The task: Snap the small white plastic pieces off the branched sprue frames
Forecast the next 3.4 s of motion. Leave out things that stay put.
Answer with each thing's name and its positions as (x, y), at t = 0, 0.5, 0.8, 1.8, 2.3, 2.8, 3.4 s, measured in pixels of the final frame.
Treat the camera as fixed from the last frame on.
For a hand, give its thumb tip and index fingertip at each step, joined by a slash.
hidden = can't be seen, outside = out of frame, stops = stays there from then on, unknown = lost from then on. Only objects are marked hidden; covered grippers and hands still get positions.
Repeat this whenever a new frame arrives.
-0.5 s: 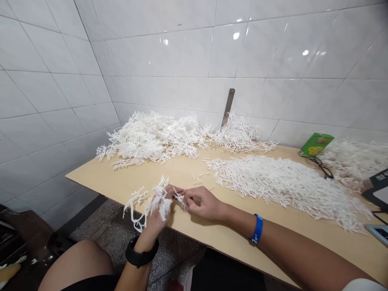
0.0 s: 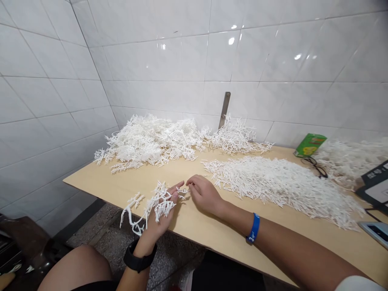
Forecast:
right hand: (190, 186)/(186, 188) (182, 200)/(185, 209) (184, 202)/(192, 211) (192, 187)/(184, 189) (182, 202)/(187, 211) (186, 198)/(197, 204) (194, 186)/(188, 188)

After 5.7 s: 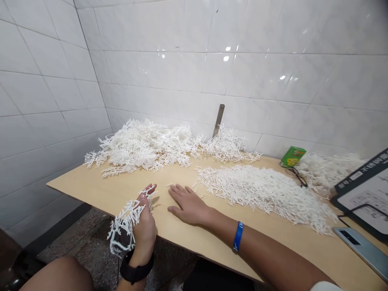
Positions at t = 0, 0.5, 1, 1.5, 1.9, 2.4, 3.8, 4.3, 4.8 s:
white branched plastic sprue frame: (128, 220) (129, 216) (139, 211) (150, 212) (155, 209) (174, 186) (166, 176) (170, 188) (174, 201)
left hand: (143, 196)/(154, 189) (148, 193)/(158, 189) (161, 195)/(170, 198) unknown
right hand: (168, 208)/(169, 190) (165, 203)/(167, 186) (185, 184)/(188, 173) (173, 193)/(164, 190) (170, 195)/(167, 195) (178, 184)/(180, 183) (186, 174)/(189, 182) unknown

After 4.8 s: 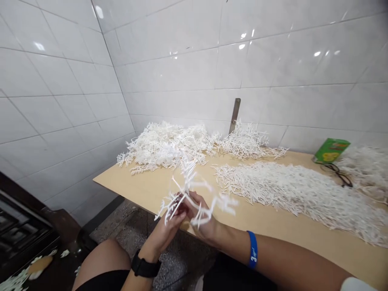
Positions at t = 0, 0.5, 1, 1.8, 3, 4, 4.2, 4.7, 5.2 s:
white branched plastic sprue frame: (191, 196) (169, 196) (174, 198) (185, 189) (182, 186) (173, 181) stops
left hand: (184, 208)/(186, 202) (173, 198)/(180, 192) (184, 200)/(191, 202) (189, 206)/(189, 215) (188, 190)/(198, 193) (178, 179)/(185, 184) (179, 181)/(185, 184) (187, 187)/(193, 185) (190, 189)/(190, 192)

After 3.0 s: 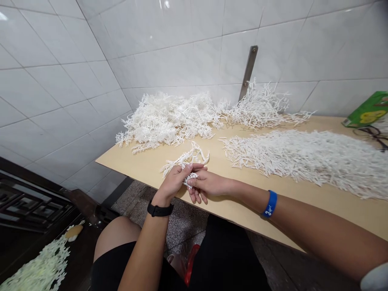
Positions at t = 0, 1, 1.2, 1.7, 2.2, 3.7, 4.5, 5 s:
white branched plastic sprue frame: (187, 161) (177, 157) (177, 157) (177, 158) (177, 159) (168, 160) (171, 164) (165, 164)
left hand: (195, 165)/(206, 168) (182, 154)/(191, 159) (184, 156)/(191, 160) (193, 162)/(200, 160) (196, 164)/(197, 167) (187, 158)/(185, 161) (193, 164)/(193, 167) (184, 158)/(183, 161)
right hand: (183, 182)/(192, 194) (185, 180)/(192, 192) (189, 173)/(193, 184) (192, 171)/(196, 182) (193, 168)/(197, 179) (207, 165)/(204, 166) (195, 163)/(195, 166) (199, 163)/(203, 170)

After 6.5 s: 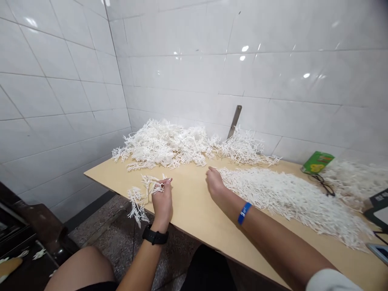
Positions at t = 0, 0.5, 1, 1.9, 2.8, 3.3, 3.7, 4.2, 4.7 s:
white branched plastic sprue frame: (145, 192) (167, 190) (156, 188) (163, 191) (156, 187) (163, 190) (164, 190) (164, 189) (168, 189)
left hand: (169, 181)/(169, 181) (196, 195)/(196, 200) (178, 178)/(187, 191) (182, 183)/(191, 181) (170, 177)/(182, 179) (179, 180)/(190, 177) (180, 181)/(189, 180) (183, 183)/(189, 180) (184, 185)/(186, 184)

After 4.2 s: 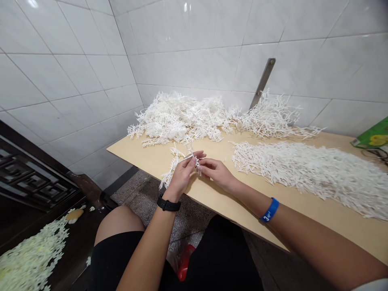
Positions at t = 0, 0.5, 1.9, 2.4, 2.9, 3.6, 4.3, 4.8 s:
white branched plastic sprue frame: (177, 163) (180, 163) (189, 162) (186, 165) (184, 165) (175, 160) (164, 164) (167, 163)
left hand: (196, 157)/(202, 154) (198, 159)/(200, 158) (200, 156)/(211, 159) (205, 163)/(216, 162) (202, 161)/(213, 166) (192, 151)/(195, 165) (172, 152)/(184, 151) (180, 152)/(191, 150)
right hand: (197, 167)/(196, 168) (203, 161)/(203, 166) (198, 171)/(205, 184) (192, 181)/(191, 176) (192, 173)/(203, 187) (190, 185)/(196, 193) (218, 161)/(208, 157) (214, 155)/(208, 151)

